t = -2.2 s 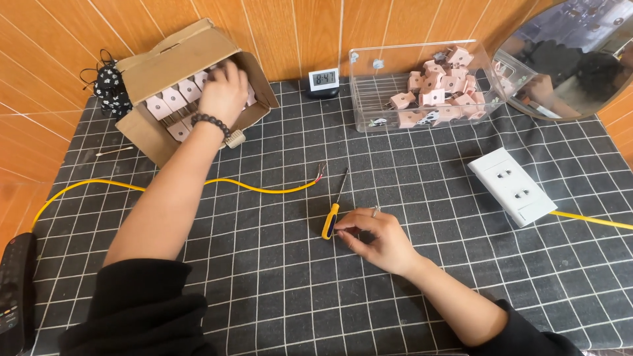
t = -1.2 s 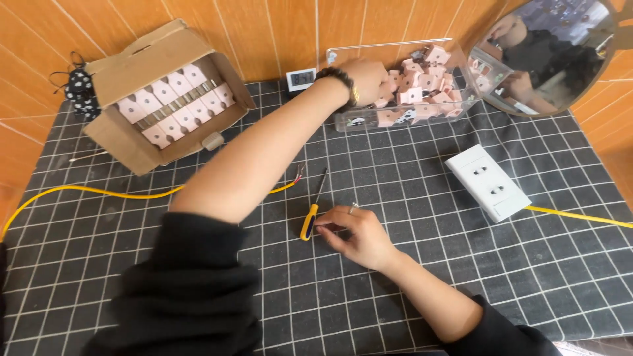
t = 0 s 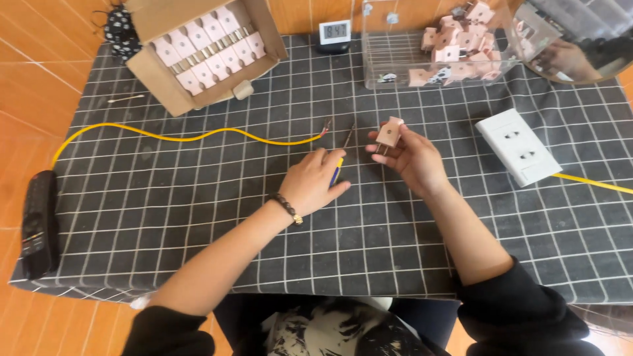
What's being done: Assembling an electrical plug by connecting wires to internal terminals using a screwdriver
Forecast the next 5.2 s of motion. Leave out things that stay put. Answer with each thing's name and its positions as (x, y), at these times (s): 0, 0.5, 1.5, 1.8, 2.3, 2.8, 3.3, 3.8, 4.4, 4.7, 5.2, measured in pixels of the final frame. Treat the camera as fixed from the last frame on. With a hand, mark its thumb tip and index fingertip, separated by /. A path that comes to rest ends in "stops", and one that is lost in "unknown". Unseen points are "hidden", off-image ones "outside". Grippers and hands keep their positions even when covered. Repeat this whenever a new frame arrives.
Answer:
yellow-handled screwdriver: (341, 158) (325, 152) (335, 157) (333, 155) (334, 156) (340, 163) (328, 154) stops
pink plug body: (390, 133) (383, 135) (382, 134) (379, 135) (376, 137) (383, 130) (375, 133) (374, 135) stops
left hand: (344, 184)/(343, 153) (324, 160)/(326, 147) (328, 164)/(336, 153) (327, 163)/(337, 151) (328, 164)/(337, 152) (326, 159)/(341, 165) (312, 147)/(324, 155) (322, 152)/(327, 146) (314, 146)/(322, 145) (320, 152)/(328, 141) (315, 147)/(322, 146)
right hand: (404, 125)/(381, 126) (398, 138)/(376, 126) (373, 152)/(372, 136) (401, 131)/(371, 136) (392, 136)/(373, 138) (388, 138)/(387, 124) (379, 141)/(380, 129) (377, 142)/(376, 132) (375, 143)/(374, 133) (378, 142)/(377, 132) (372, 145)/(374, 135)

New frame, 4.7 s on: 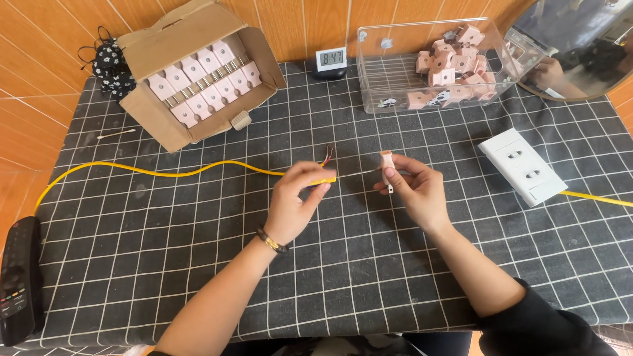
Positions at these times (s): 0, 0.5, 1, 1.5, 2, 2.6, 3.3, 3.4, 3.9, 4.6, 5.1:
left hand: (326, 182)/(334, 171) (320, 176)/(327, 175) (321, 177)/(327, 181) (328, 182)/(334, 166) (315, 174)/(326, 180) (328, 184)/(330, 166) (335, 186)/(333, 167) (329, 184)/(331, 166) (331, 185)/(332, 174) (324, 180)/(328, 180) (331, 186)/(331, 185)

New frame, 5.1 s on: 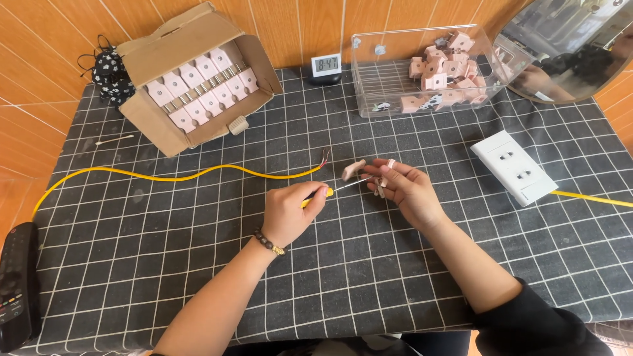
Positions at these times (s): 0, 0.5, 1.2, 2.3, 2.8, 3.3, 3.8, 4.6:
yellow-handled screwdriver: (330, 192) (328, 189) (321, 210) (326, 209) (334, 211) (335, 217) (341, 219) (333, 218)
pink plug body: (388, 172) (387, 170) (391, 169) (375, 177) (368, 183) (361, 197) (358, 200) (369, 184)
pink plug cover half: (353, 169) (353, 169) (353, 169) (336, 188) (341, 194) (340, 199) (345, 204) hidden
left hand: (326, 189)/(326, 187) (322, 184)/(324, 184) (331, 198)/(335, 195) (336, 206)/(329, 188) (336, 213)/(333, 198) (344, 219)/(331, 209) (349, 221)/(349, 197) (350, 220)/(338, 186)
right hand: (383, 166)/(374, 161) (385, 170)/(374, 156) (391, 162)/(388, 161) (371, 175)/(376, 173) (365, 182)/(366, 182) (359, 189)/(360, 193) (355, 195)/(357, 193) (366, 186)/(369, 175)

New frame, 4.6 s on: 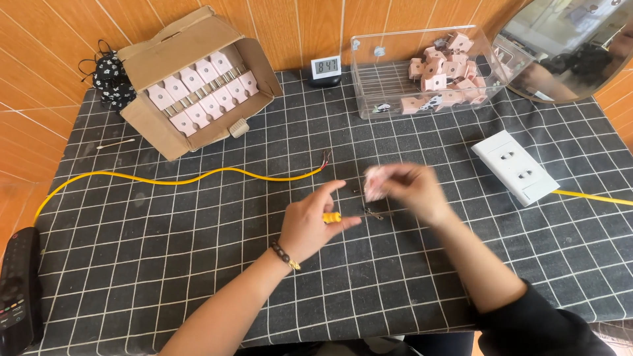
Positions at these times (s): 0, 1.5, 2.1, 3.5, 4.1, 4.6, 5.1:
yellow-handled screwdriver: (338, 218) (320, 165) (324, 170) (281, 169) (294, 173) (299, 180) (294, 185)
pink plug body: (374, 183) (413, 151) stops
metal plug prong: hidden (378, 177) (367, 194) (383, 168) stops
left hand: (355, 219)/(343, 186) (309, 173)/(312, 164) (317, 177)/(318, 169) (287, 160)/(283, 161) (304, 165)/(301, 163) (311, 170)/(309, 170) (307, 172)/(302, 178)
right hand: (370, 185)/(373, 174) (381, 185)/(380, 175) (379, 187)/(374, 176) (385, 168)/(382, 167) stops

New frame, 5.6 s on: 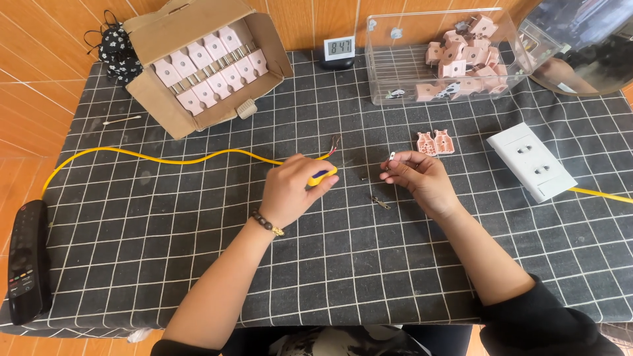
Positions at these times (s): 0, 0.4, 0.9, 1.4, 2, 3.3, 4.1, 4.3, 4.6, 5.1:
yellow-handled screwdriver: (333, 170) (295, 179) (341, 174) (318, 155) (293, 149) (304, 180) (298, 176) (312, 178) (333, 176) (336, 176)
left hand: (334, 175)/(331, 168) (309, 164)/(304, 175) (332, 181)/(338, 170) (309, 160)/(312, 150) (290, 152)/(287, 150) (308, 173)/(311, 175) (293, 169)/(295, 177) (303, 174)/(306, 179) (321, 177)/(333, 170) (326, 182)/(336, 172)

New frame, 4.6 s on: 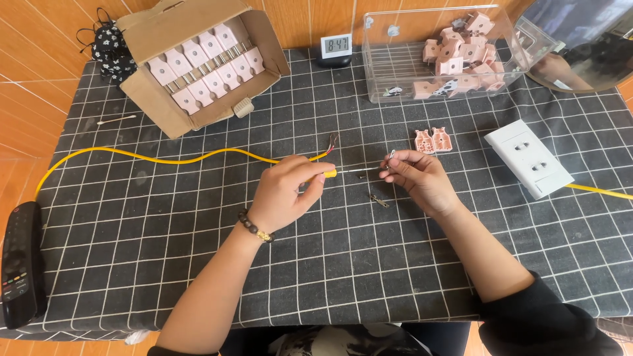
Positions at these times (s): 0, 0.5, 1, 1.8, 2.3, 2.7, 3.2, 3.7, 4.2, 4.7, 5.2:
yellow-handled screwdriver: (333, 173) (337, 173) (339, 176) (339, 172) (337, 172) (338, 174) (286, 143) stops
yellow cable with stripped wire ends: (178, 162) (178, 162) (178, 162) (178, 162) (178, 162) (178, 162) (178, 162) (189, 174) (213, 175) stops
left hand: (321, 174)/(333, 167) (326, 179)/(336, 169) (334, 176)/(335, 171) (329, 179)/(340, 161) (331, 170)/(339, 164) (331, 169)/(337, 166) (280, 150)/(280, 139) (317, 161)/(317, 156) (345, 193)/(358, 185) stops

